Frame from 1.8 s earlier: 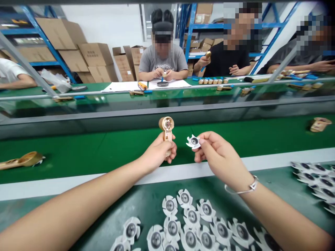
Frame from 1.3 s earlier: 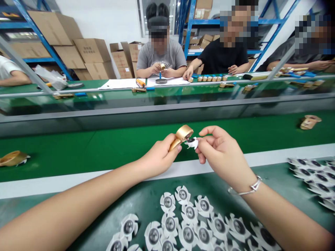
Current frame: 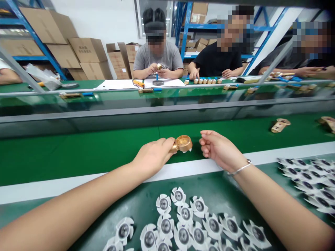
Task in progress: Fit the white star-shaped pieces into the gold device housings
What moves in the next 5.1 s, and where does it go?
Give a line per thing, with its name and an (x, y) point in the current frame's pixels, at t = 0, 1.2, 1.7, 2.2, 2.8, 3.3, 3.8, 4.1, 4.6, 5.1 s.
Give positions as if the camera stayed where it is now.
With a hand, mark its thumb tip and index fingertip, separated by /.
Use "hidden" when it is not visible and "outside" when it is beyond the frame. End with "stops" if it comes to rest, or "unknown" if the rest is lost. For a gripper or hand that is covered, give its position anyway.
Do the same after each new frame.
gold device housing: (182, 144) (137, 141) stops
gold device housing: (280, 125) hidden (162, 140) (162, 135) (172, 138) (174, 140) (175, 140) (176, 140) (169, 132) (165, 135)
gold device housing: (328, 123) (328, 123) (328, 123) (328, 123) (328, 123) (328, 123) (328, 123) (328, 123) (328, 123) (268, 129)
white star-shaped piece: (186, 150) hidden hidden hidden (112, 146) stops
white star-shaped piece: (178, 196) (178, 196) (178, 196) (183, 197) (186, 145) (186, 146) (186, 145) (186, 144) (175, 136) hidden
left hand: (174, 152)/(172, 147) (179, 149)/(176, 141) (168, 134)/(171, 140) (170, 135)/(170, 139) (176, 146)/(174, 148) (176, 148)/(174, 148) (174, 148)/(173, 147) (170, 148)/(170, 145) (169, 142)/(164, 140) (168, 142)/(165, 127)
right hand: (203, 136)/(203, 134) (231, 128)/(233, 125) (175, 168)/(166, 172) (186, 183)/(183, 193) (192, 143)/(187, 137) (191, 142)/(188, 135) (190, 141)/(189, 131) (188, 139)/(189, 129) (208, 127)/(204, 126) (247, 134)/(253, 135)

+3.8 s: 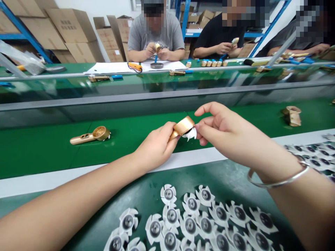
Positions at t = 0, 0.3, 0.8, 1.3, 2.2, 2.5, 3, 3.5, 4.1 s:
gold device housing: (182, 128) (183, 127) (173, 119) (168, 122) (125, 128) stops
gold device housing: (292, 116) (292, 116) (292, 116) (280, 114) (157, 120) (159, 121) (175, 122) (180, 126) (181, 127)
white star-shaped piece: (191, 133) (190, 133) (176, 124) hidden hidden hidden (131, 131) stops
white star-shaped piece: (168, 194) (168, 194) (168, 194) (168, 194) (168, 194) (169, 195) (192, 137) (191, 134) (192, 134)
left hand: (177, 137)/(176, 136) (173, 137)/(173, 134) (171, 131)/(165, 129) (170, 130)/(167, 114) (169, 122)/(168, 125) (171, 123)/(170, 127) (180, 131)/(176, 138) (181, 137)/(177, 140) (179, 139)/(176, 138)
right hand: (197, 129)/(196, 118) (195, 126)/(195, 115) (215, 113)/(210, 112) (254, 120)/(259, 122) (180, 174)/(174, 179) (177, 188)/(175, 195) (201, 138)/(199, 138) (201, 132)/(196, 117) (196, 127)/(199, 113)

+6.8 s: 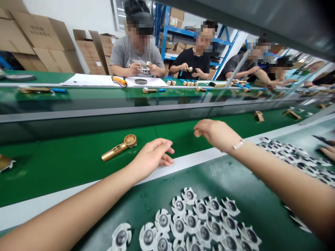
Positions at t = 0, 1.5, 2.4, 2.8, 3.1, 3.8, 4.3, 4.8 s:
gold device housing: (198, 132) (195, 167) (200, 172) (198, 171) (198, 173) (162, 141) (139, 151) (84, 175)
gold device housing: (259, 116) (259, 116) (259, 116) (259, 116) (259, 116) (259, 116) (227, 118) (219, 124)
white star-shaped piece: (189, 195) (199, 172) (203, 177) (204, 178) (202, 178) hidden hidden hidden
left hand: (170, 143)/(172, 147) (187, 170)/(183, 174) (186, 174)/(182, 175) (179, 173)/(180, 168) (180, 176)/(178, 170) (156, 145)/(152, 140) (166, 153)/(166, 135) (169, 153)/(169, 144)
right hand: (202, 133)/(196, 135) (203, 167)/(205, 164) (203, 167)/(207, 165) (202, 166)/(206, 164) (203, 167)/(207, 164) (214, 136)/(213, 130) (223, 127)/(227, 122) (218, 125)/(220, 125)

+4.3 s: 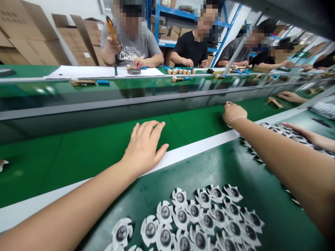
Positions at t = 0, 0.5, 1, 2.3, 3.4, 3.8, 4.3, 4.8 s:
gold device housing: (126, 142) (45, 174) stops
gold device housing: (228, 105) (220, 110) hidden (207, 159) (203, 162) (203, 164) (187, 143) (166, 144)
white star-shaped piece: (180, 197) (180, 197) (180, 197) (197, 165) (199, 167) (199, 170) (181, 143) hidden
pile of white star-shaped pieces: (196, 223) (196, 223) (196, 223) (196, 223) (196, 223) (196, 223) (196, 223) outside
left hand: (165, 145)/(164, 125) (168, 144)/(168, 135) (185, 154)/(184, 157) (188, 164)/(184, 163) (186, 168)/(182, 169) (180, 170)/(186, 166) (179, 152)/(171, 151) (169, 148)/(159, 128)
right hand: (222, 115)/(227, 110) (218, 113)/(220, 112) (218, 187)/(196, 186) (214, 165)/(213, 160) (212, 162)/(212, 158) (213, 163)/(213, 155) (227, 150)/(218, 151) outside

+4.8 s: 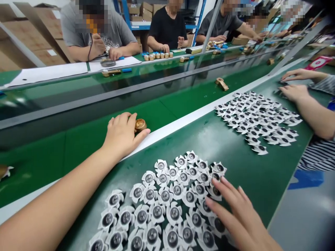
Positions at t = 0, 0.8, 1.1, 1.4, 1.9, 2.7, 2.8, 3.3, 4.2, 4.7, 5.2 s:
gold device housing: (139, 125) (95, 147) stops
gold device housing: (222, 84) (222, 84) (222, 84) (222, 84) (222, 84) (144, 94) (102, 96) (75, 107) (91, 102) (99, 105) (96, 107)
white star-shaped piece: (161, 166) (161, 166) (161, 166) (161, 166) (161, 166) (161, 166) (161, 166) (144, 160) (139, 114) (139, 113) (140, 117)
pile of white star-shaped pieces: (165, 206) (152, 209) (150, 209) (152, 207) (159, 185) stops
left hand: (147, 130)/(137, 115) (152, 134)/(147, 123) (153, 136)/(149, 126) (149, 134)/(148, 126) (109, 135)/(104, 133) (142, 113)/(146, 125) (137, 108)/(148, 122) (120, 113)/(117, 108) (137, 121)/(138, 118) (135, 120)/(136, 119) (143, 123)/(132, 122)
right hand: outside/(208, 201) outside/(183, 169) (185, 195)/(183, 150) (168, 173)/(162, 149) (183, 100)/(186, 97) (164, 107)/(163, 105) (146, 115)/(143, 114) (152, 151)/(150, 157) (148, 113)/(143, 109) (146, 109)/(145, 99) (142, 110)/(142, 104)

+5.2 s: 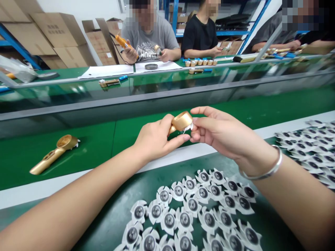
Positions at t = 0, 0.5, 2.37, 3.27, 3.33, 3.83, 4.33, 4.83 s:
gold device housing: (181, 122) (169, 126) (111, 134) (111, 134) (111, 134) hidden hidden hidden
white star-shaped piece: (188, 128) hidden hidden (125, 131) (125, 131) hidden hidden hidden
left hand: (188, 136)/(175, 131) (175, 136)/(165, 128) (165, 132)/(167, 124) (175, 136)/(179, 132) (175, 136)/(179, 133) (172, 138)/(177, 131) unknown
right hand: (191, 121)/(191, 113) (190, 124)/(189, 119) (188, 136)/(197, 145) (192, 146)/(192, 148) (192, 152)/(193, 152) (188, 162)/(196, 158) (188, 160)/(197, 159) (186, 159)/(196, 158)

